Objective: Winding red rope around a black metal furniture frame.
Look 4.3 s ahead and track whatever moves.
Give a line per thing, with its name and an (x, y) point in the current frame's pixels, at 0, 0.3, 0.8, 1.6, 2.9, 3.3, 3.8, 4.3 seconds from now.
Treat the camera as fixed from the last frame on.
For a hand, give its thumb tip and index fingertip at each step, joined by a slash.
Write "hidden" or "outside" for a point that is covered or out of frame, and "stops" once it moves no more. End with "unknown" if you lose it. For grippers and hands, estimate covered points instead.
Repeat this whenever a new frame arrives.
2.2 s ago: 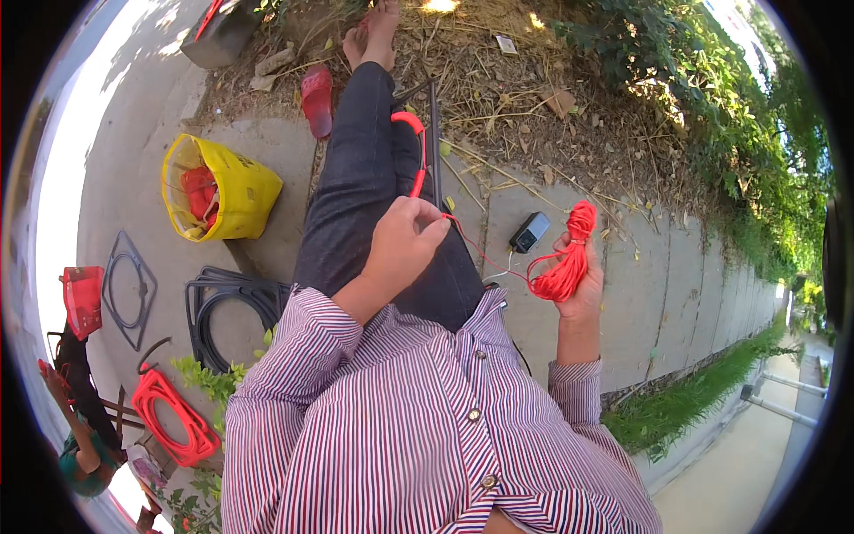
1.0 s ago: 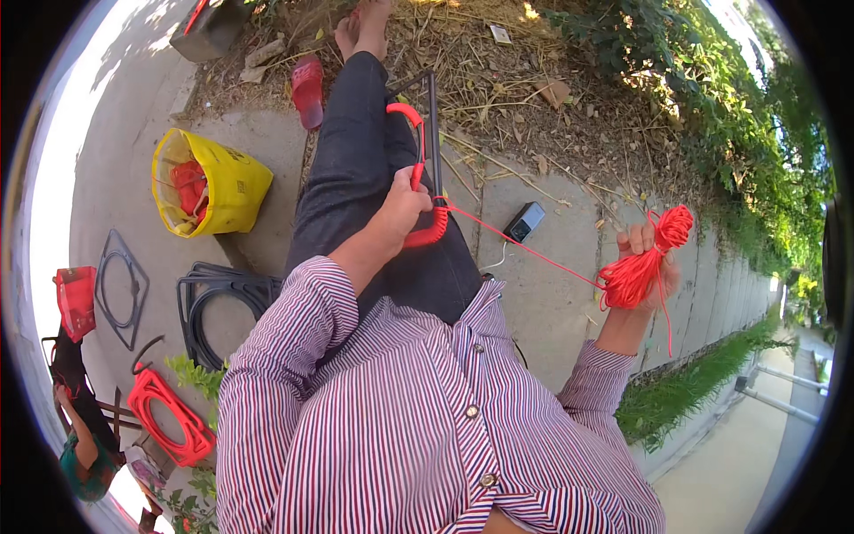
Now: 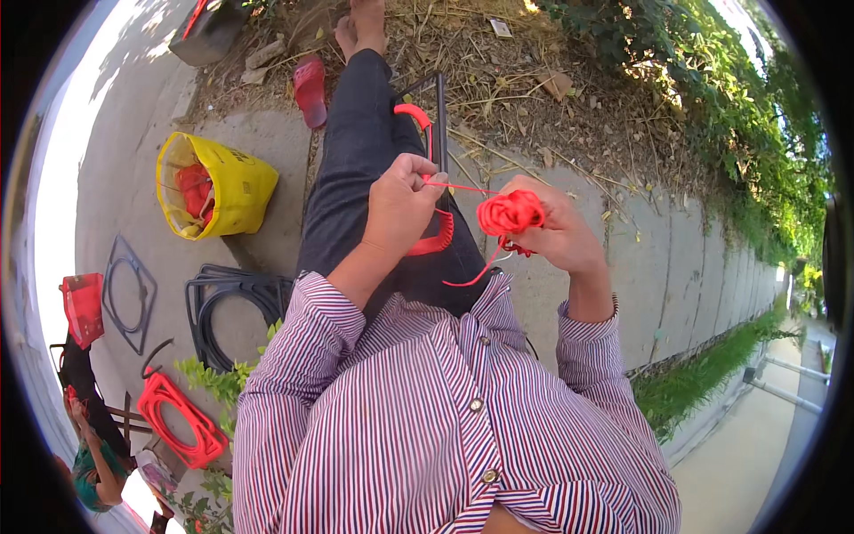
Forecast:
bundle of red rope: (511, 216) (453, 208) (645, 207) (494, 244) (587, 377) (543, 235) (424, 191) (444, 195)
left hand: (447, 183)/(437, 174) (425, 183)/(414, 190) (437, 171)/(437, 192) (491, 247)/(495, 210) (441, 204)/(436, 176) (435, 181)/(432, 178) (414, 169)/(414, 185) (427, 173)/(432, 180)
right hand: (515, 231)/(507, 214) (451, 218)/(446, 195) (681, 192)/(660, 187) (512, 248)/(465, 259) (658, 372)/(639, 345) (571, 261)/(559, 236) (452, 214)/(454, 185) (460, 208)/(460, 177)

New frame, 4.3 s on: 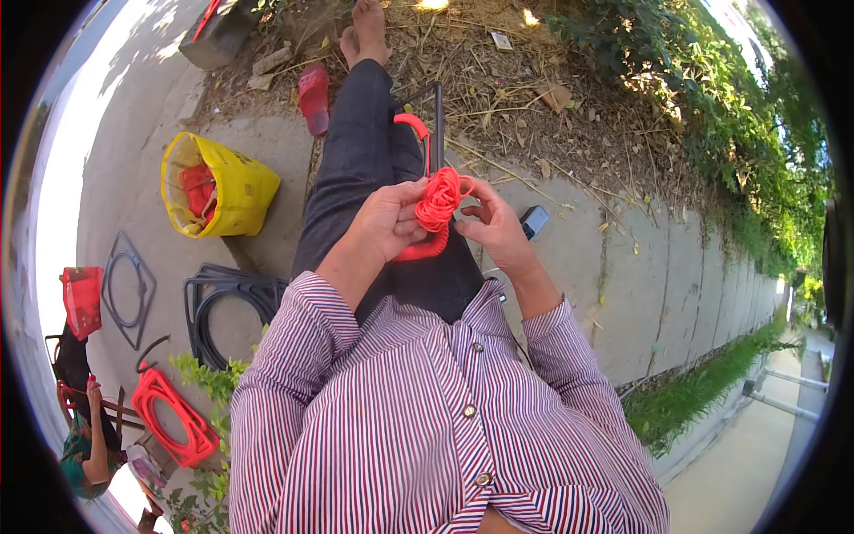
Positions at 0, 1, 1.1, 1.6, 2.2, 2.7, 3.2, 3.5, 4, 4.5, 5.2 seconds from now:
bundle of red rope: (438, 200) (671, 262) (619, 249) (415, 201) (504, 208) (654, 363) (437, 226) (405, 197) (642, 202) (730, 302) (395, 191)
left hand: (421, 179)/(427, 186) (432, 207)/(433, 216) (436, 208)/(434, 212) (396, 183)/(407, 157) (432, 201)/(431, 183) (433, 202)/(425, 169) (416, 207)/(415, 220) (400, 182)/(398, 194) (419, 181)/(421, 204) (426, 199)/(433, 207) (406, 190)/(409, 159)
right hand: (453, 214)/(454, 183) (700, 247)/(681, 234) (648, 234)/(621, 224) (508, 193)/(489, 186) (542, 218)/(545, 198) (761, 345)/(712, 292) (466, 223)/(461, 216) (438, 211)/(441, 190) (681, 175)/(659, 164) (746, 291)/(736, 279) (487, 197)/(464, 195)

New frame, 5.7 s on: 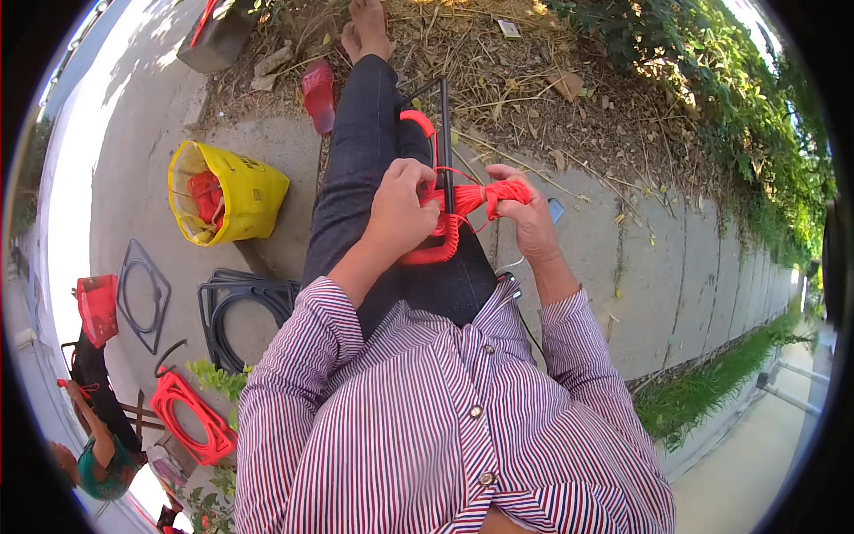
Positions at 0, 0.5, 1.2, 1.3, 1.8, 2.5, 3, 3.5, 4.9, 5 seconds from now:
bundle of red rope: (478, 198) (590, 221) (543, 253) (556, 243) (442, 221) (747, 288) (565, 250) (409, 221) (507, 252) (474, 237)
left hand: (430, 204)/(427, 179) (442, 216)/(444, 192) (441, 209)/(435, 179) (445, 205)/(435, 168) (419, 196)/(408, 202) (437, 193)/(438, 203) (481, 241)/(476, 223) (407, 202)/(424, 176) (419, 188)/(413, 186) (422, 202)/(414, 205)
right hand: (502, 207)/(497, 183) (592, 203)/(590, 188) (522, 272)/(516, 236) (549, 266)/(536, 231) (456, 223)/(450, 197) (777, 273)/(758, 269) (598, 234)/(553, 234) (473, 204)/(470, 192) (529, 249)/(524, 232) (501, 226)/(489, 213)

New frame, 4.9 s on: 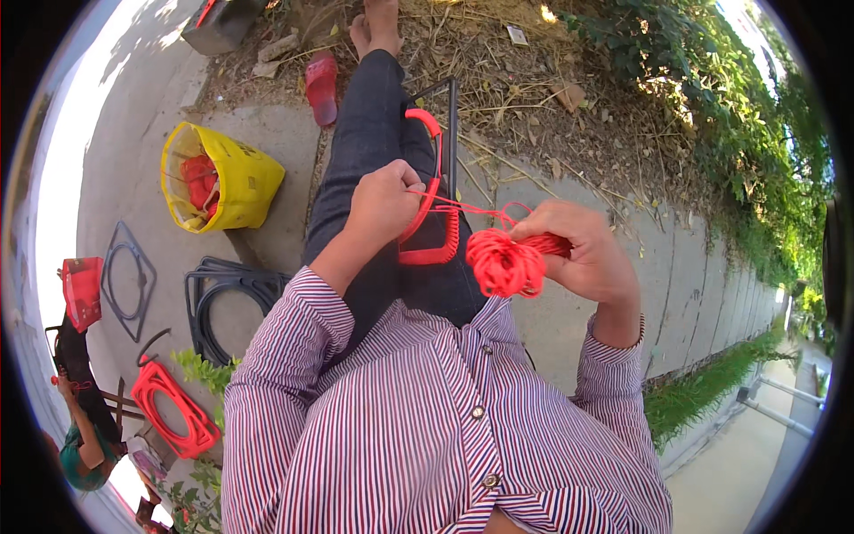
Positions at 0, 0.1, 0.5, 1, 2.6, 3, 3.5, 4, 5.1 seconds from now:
bundle of red rope: (514, 258) (475, 240) (420, 196) (685, 246) (466, 193) (579, 200) (708, 373) (443, 228) (652, 214)
left hand: (423, 187)/(416, 185) (425, 202)/(415, 204) (416, 169)/(419, 188) (440, 184)/(444, 203) (426, 194)/(420, 167) (446, 203)/(448, 192) (456, 205)/(453, 165) (430, 208)/(422, 223) (444, 184)/(439, 187)
right hand: (536, 256)/(532, 239) (502, 231)/(491, 217) (461, 205)/(463, 176) (724, 219)/(704, 202) (494, 199)/(492, 185) (647, 238)/(617, 201) (723, 384)/(712, 360) (472, 229)/(468, 221) (673, 201)/(655, 181)

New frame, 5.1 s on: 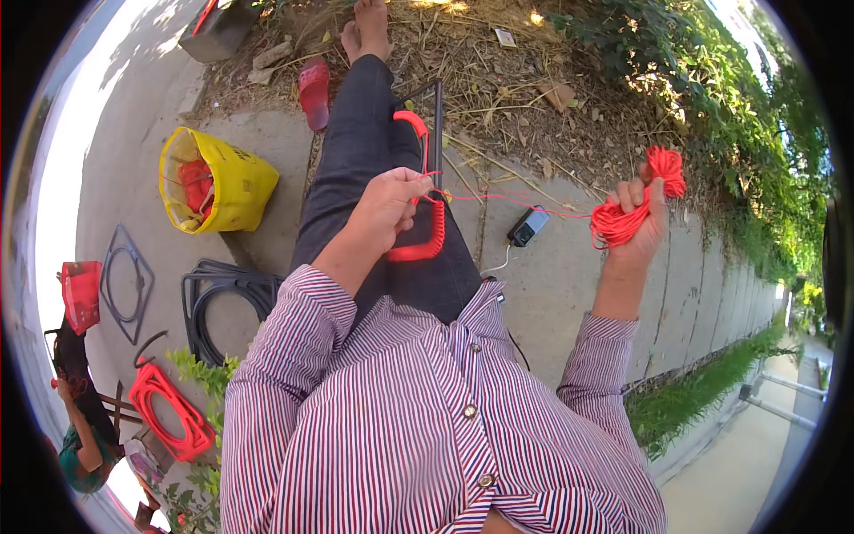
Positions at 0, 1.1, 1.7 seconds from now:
bundle of red rope: (638, 203) (462, 203) (456, 222)
left hand: (429, 180)/(424, 184) (410, 180)/(412, 177) (429, 186)/(431, 194)
right hand: (659, 189)/(640, 170) (452, 194)/(447, 189) (436, 238)/(444, 234)

